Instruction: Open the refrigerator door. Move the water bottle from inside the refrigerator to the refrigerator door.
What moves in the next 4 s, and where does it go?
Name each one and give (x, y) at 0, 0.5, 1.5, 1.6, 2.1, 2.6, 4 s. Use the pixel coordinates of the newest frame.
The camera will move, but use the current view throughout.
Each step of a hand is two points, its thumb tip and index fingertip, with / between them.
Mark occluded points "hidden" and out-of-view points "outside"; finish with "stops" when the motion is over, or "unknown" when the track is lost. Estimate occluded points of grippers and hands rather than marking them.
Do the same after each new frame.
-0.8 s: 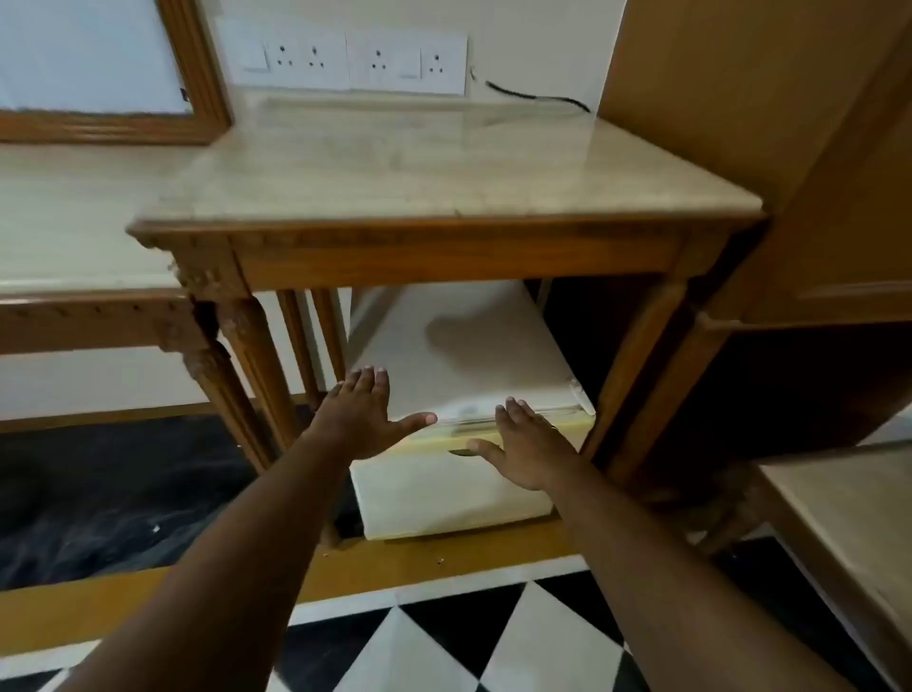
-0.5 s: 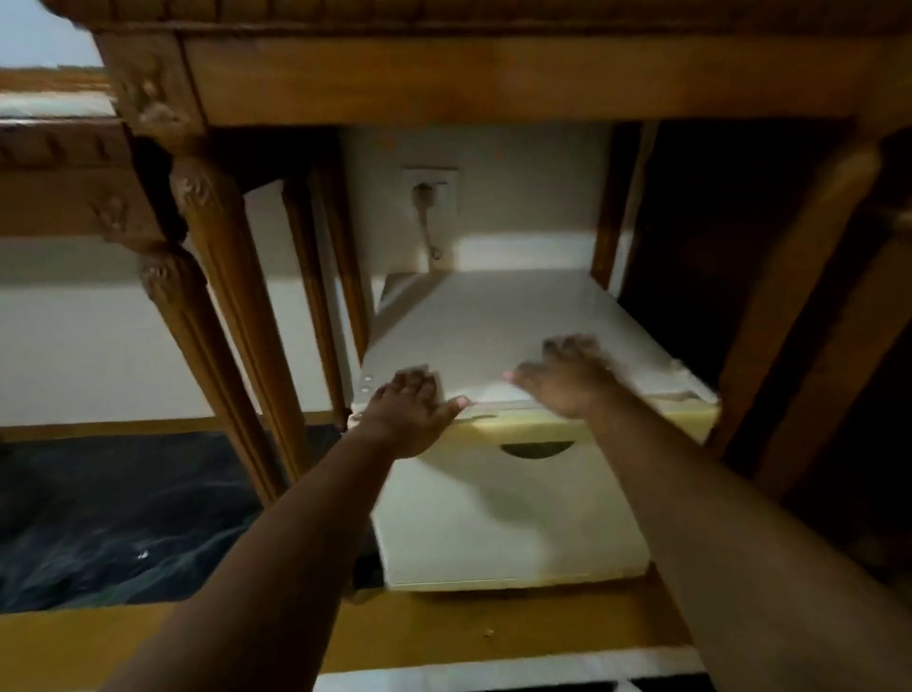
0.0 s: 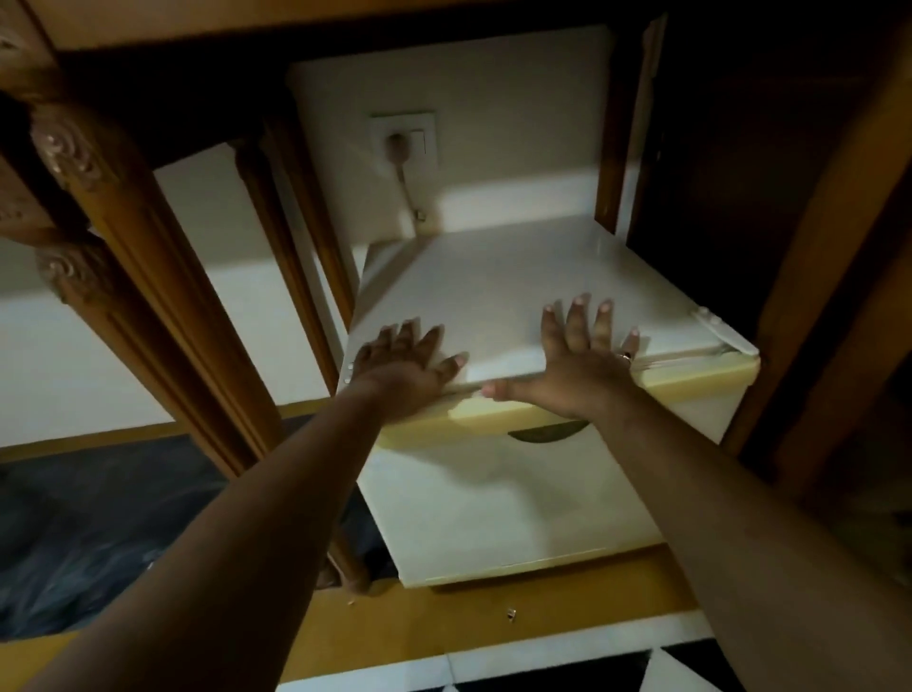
cream mini refrigerator door: (549, 478) (680, 617) outside stops
clear water bottle with pink cap: hidden hidden (718, 592) (718, 592) (731, 592) (704, 545) (692, 543)
left hand: (460, 360)/(439, 323) (459, 367)/(446, 326) (663, 337)/(628, 301) stops
right hand: (485, 391)/(548, 302) (626, 494)/(716, 382) (708, 529)/(721, 483) (743, 591)/(746, 548) (777, 617)/(775, 606) (692, 539)/(724, 482) outside

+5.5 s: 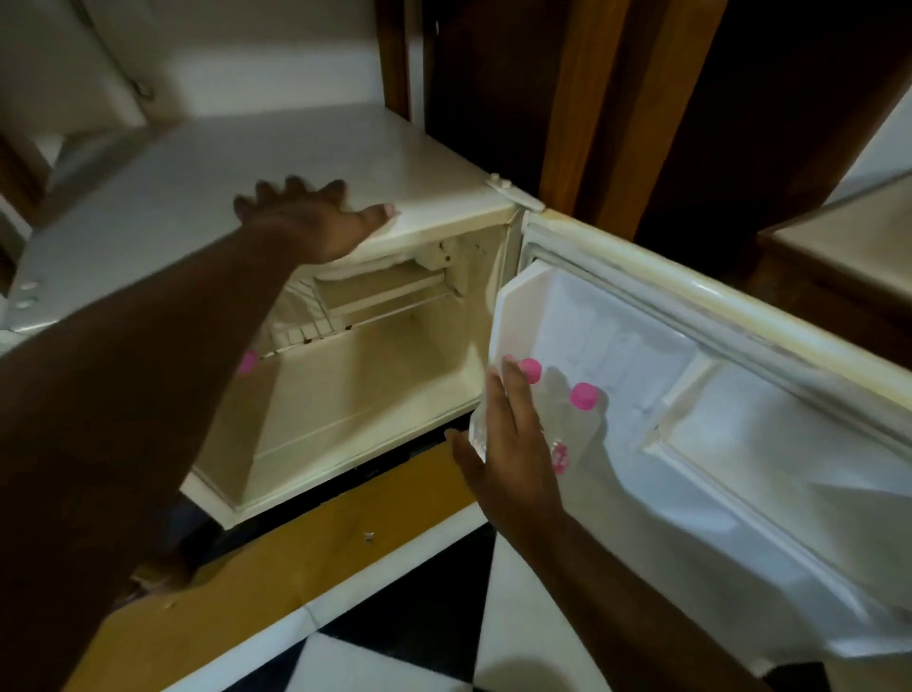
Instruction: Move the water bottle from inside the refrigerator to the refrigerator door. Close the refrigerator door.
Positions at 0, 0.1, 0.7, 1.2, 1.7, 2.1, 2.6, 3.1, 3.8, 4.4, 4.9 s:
cream mini refrigerator door: (698, 449) (698, 449) (698, 449) (698, 449) (698, 449) (698, 449) (698, 449) (718, 430) (660, 557) (322, 530) (289, 412)
clear water bottle with pink cap: (249, 357) (249, 357) (252, 350) (433, 442) (614, 455) (591, 458) (597, 484) (622, 481) (622, 481) hidden hidden
left hand: (409, 223)/(362, 197) (399, 213)/(349, 193) (394, 207)/(342, 186) (407, 211)/(348, 186) (398, 207)/(337, 178) (395, 208)/(338, 179) (398, 205)/(339, 177) (403, 202)/(341, 178) (343, 239)/(273, 232) (167, 274)/(120, 248) (192, 272)/(139, 245)
right hand: (449, 424)/(490, 371) (400, 410)/(433, 365) (247, 352)/(248, 343) (455, 372)/(461, 368) (590, 370)/(607, 368) (594, 402)/(596, 397) (606, 432)/(618, 413) (687, 310)/(757, 249) (589, 407)/(653, 305) (402, 338)/(427, 277) (319, 266)/(324, 231)

